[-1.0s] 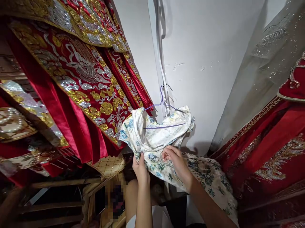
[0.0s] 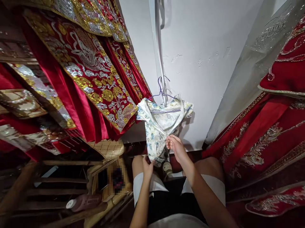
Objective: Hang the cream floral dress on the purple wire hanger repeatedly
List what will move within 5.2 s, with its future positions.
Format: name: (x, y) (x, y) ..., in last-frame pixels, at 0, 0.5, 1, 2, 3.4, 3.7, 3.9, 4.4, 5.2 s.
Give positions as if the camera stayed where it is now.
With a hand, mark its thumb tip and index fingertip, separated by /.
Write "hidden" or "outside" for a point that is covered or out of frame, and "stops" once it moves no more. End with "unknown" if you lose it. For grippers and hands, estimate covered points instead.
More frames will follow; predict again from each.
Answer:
cream floral dress: (160, 130) (167, 126) (171, 127) (163, 121) (184, 149) (191, 149) (178, 148) (162, 144) (167, 129)
right hand: (168, 136)/(168, 140) (169, 137)/(171, 142) (165, 104)/(165, 108) (174, 126)/(175, 131) (181, 154)/(181, 151) unknown

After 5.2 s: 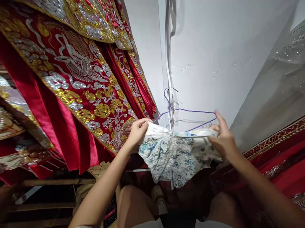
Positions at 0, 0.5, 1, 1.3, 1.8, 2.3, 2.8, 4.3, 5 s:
cream floral dress: (175, 154) (186, 149) (176, 153) (182, 140) (160, 192) (175, 147) (171, 143) (170, 152) (173, 150)
purple wire hanger: (176, 113) (176, 113) (176, 113) (160, 99) (148, 147) (188, 105) (174, 111) stops
right hand: (206, 135)/(212, 113) (214, 121)/(216, 123) (219, 125)/(208, 124) (225, 94)/(206, 95) (183, 168)/(174, 142) (201, 135)/(204, 112) (186, 173)/(186, 160) (189, 180)/(189, 187) (186, 128)/(192, 135)

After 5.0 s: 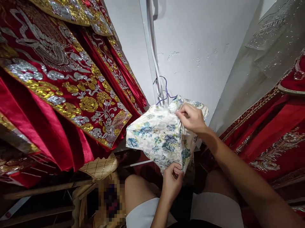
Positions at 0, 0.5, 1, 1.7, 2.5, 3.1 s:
cream floral dress: (167, 136) (170, 142) (165, 135) (174, 147) (191, 181) (163, 154)
left hand: (182, 173)/(183, 171) (164, 125)/(166, 119) (144, 107)/(147, 109) (142, 151)/(143, 151) (185, 161)/(191, 157) (144, 157)/(141, 166)
right hand: (177, 114)/(183, 120) (171, 118)/(176, 123) (166, 125)/(169, 131) (183, 163)/(189, 173) (186, 161)/(183, 166) (173, 118)/(169, 113)

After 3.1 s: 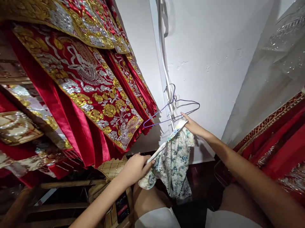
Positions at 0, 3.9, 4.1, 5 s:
cream floral dress: (173, 160) (173, 140) (176, 143) (180, 137)
left hand: (154, 161)/(150, 169) (174, 165)/(174, 161) (167, 168)/(161, 163) (189, 162)/(189, 157)
right hand: (182, 124)/(179, 118) (187, 166)/(191, 179) (190, 164)/(194, 176) (181, 114)/(184, 121)

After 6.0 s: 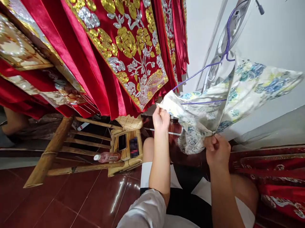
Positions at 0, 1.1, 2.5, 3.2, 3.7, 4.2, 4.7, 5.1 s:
cream floral dress: (219, 104) (208, 168) (203, 129) (203, 131) (202, 132) (205, 133) (211, 134) (205, 131)
left hand: (157, 105)/(161, 98) (217, 143)/(215, 142) (166, 113)/(169, 114) (157, 107)/(162, 101) (173, 80)/(180, 75) (165, 87)/(169, 84) (172, 89)/(176, 90) (188, 82)/(196, 78)
right hand: (213, 135)/(215, 146) (218, 161)/(211, 150) (235, 105)/(245, 111) (234, 109)/(249, 118) (229, 113)/(234, 119) (232, 114)/(239, 122) (238, 115)/(255, 125) (254, 118)/(259, 104)

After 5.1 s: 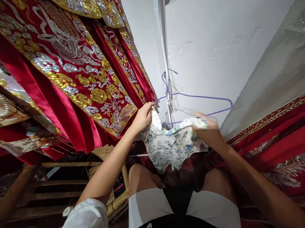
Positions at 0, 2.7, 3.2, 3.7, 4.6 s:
cream floral dress: (171, 143) (171, 135) (167, 134) (164, 135) (165, 131)
left hand: (151, 109)/(156, 106) (160, 155)/(157, 150) (162, 156)/(158, 150) (163, 156)/(160, 149) (164, 162)/(151, 157)

